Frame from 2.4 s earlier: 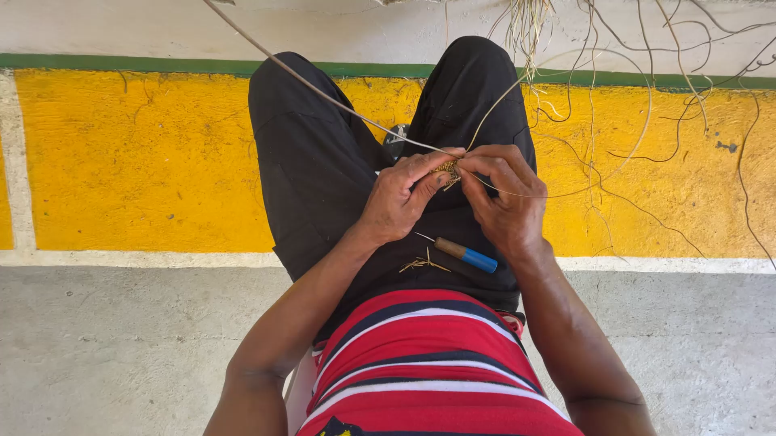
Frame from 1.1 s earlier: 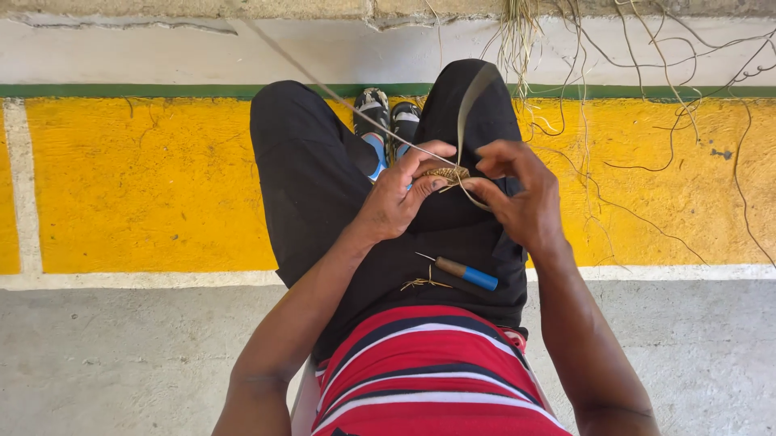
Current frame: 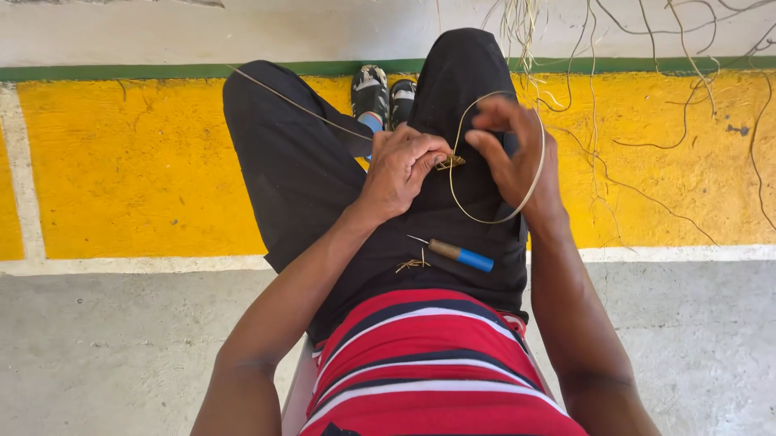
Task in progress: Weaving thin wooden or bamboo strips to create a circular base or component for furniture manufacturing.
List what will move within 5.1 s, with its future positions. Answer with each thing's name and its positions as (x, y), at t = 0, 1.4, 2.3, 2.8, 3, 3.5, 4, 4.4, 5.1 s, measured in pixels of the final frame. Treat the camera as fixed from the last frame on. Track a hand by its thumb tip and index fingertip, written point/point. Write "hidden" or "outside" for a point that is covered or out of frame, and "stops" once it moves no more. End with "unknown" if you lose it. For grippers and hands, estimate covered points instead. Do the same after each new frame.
thin pale weaving strip: (533, 182) (497, 267) (495, 236) (490, 162) (488, 130) (483, 41) (499, 51) (514, 81) (521, 227)
left hand: (445, 159)/(448, 151) (443, 177)/(463, 168) (444, 166)/(458, 161) (442, 170)/(460, 160) (444, 162)/(448, 142) (442, 154)/(457, 144) (444, 154)/(460, 141) (453, 151)/(464, 135) (453, 163)/(468, 145)
right hand: (471, 136)/(487, 108) (483, 88)/(472, 85) (468, 139)/(462, 135) unknown

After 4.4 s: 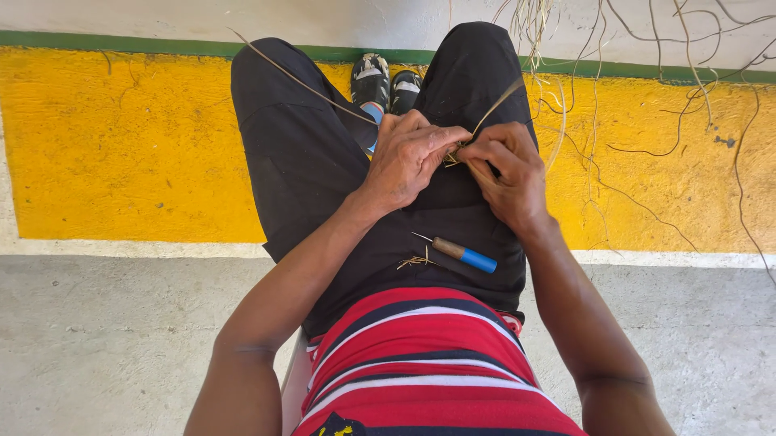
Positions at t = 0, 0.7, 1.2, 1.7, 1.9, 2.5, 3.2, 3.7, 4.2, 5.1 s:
thin pale weaving strip: (521, 82) (519, 229) (482, 119) (520, 116) (521, 117) (492, 78) (505, 81) (517, 85) (509, 46) (523, 221)
left hand: (456, 150)/(468, 133) (455, 162)/(472, 144) (459, 162)/(456, 154) (456, 141)/(452, 134) (454, 144)/(457, 135) (453, 148)/(466, 132) (441, 150)/(458, 140) (441, 141)/(456, 130) (446, 142)/(463, 126) (449, 146)/(466, 122)
right hand: (465, 158)/(466, 151) (462, 108)/(462, 106) (522, 47)/(517, 50) (470, 150)/(475, 142) (471, 150)/(476, 138) (484, 148)/(483, 141) unknown

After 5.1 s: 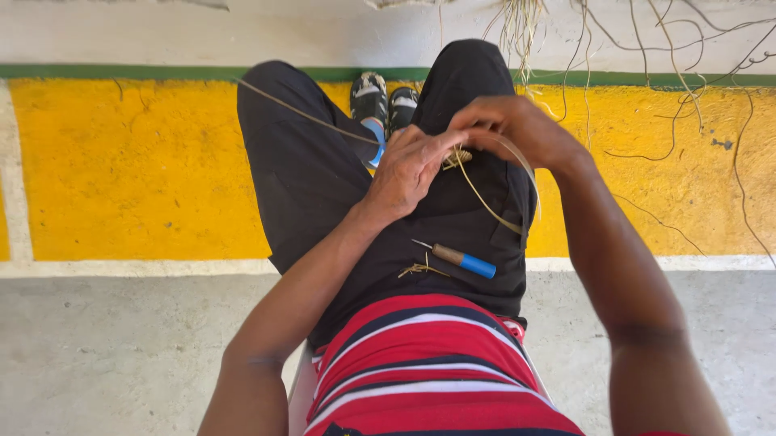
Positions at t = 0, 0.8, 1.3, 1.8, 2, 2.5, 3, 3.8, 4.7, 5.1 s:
thin pale weaving strip: (521, 228) (494, 227) (497, 157) (500, 63) (465, 51) (509, 71) (525, 56) (530, 81) (465, 135) (491, 136)
left hand: (447, 158)/(462, 134) (445, 156)/(462, 142) (443, 159)/(461, 150) (441, 149)/(454, 140) (445, 150)/(458, 143) (446, 152)/(460, 140) (444, 154)/(461, 138) (449, 153)/(464, 137) (438, 160)/(455, 141) (440, 162)/(443, 149)

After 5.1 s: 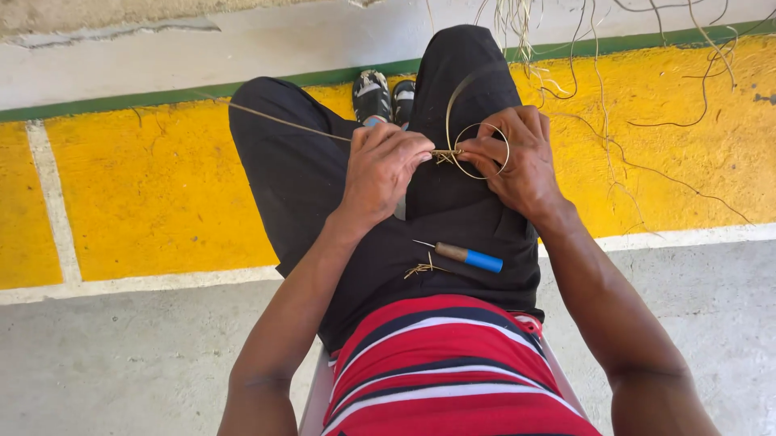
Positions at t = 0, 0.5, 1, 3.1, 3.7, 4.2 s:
thin pale weaving strip: (483, 124) (477, 114) (452, 68) hidden (486, 41) (498, 76)
left hand: (429, 156)/(430, 143) (418, 152)/(444, 143) (440, 144)/(442, 132) (430, 137)/(438, 128) (436, 140)/(448, 126) (437, 141)/(451, 123)
right hand: (465, 157)/(465, 149) (462, 153)/(463, 143) (460, 148)/(462, 131) unknown

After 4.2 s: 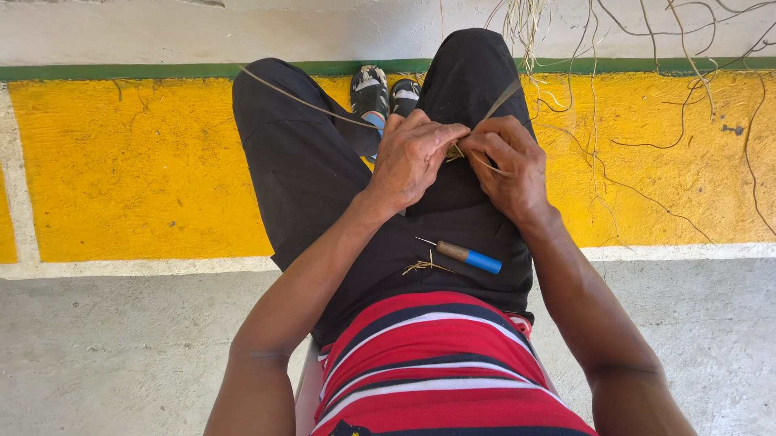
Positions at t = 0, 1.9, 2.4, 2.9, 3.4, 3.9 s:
thin pale weaving strip: (517, 85) hidden (496, 26) (513, 39) (513, 204) (549, 107)

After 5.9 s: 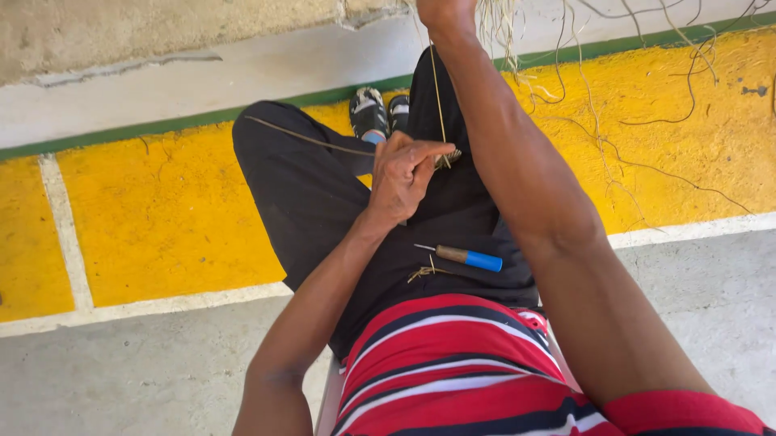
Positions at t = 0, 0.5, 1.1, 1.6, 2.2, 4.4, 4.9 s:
thin pale weaving strip: (482, 137) (456, 55) (467, 46) (487, 63) (492, 72) hidden (465, 51)
left hand: (433, 158)/(449, 148) (436, 146)/(447, 138) (438, 147)/(450, 135) (443, 149)/(452, 136) (435, 155)/(446, 137) (451, 155)/(450, 143) (450, 158)/(448, 139)

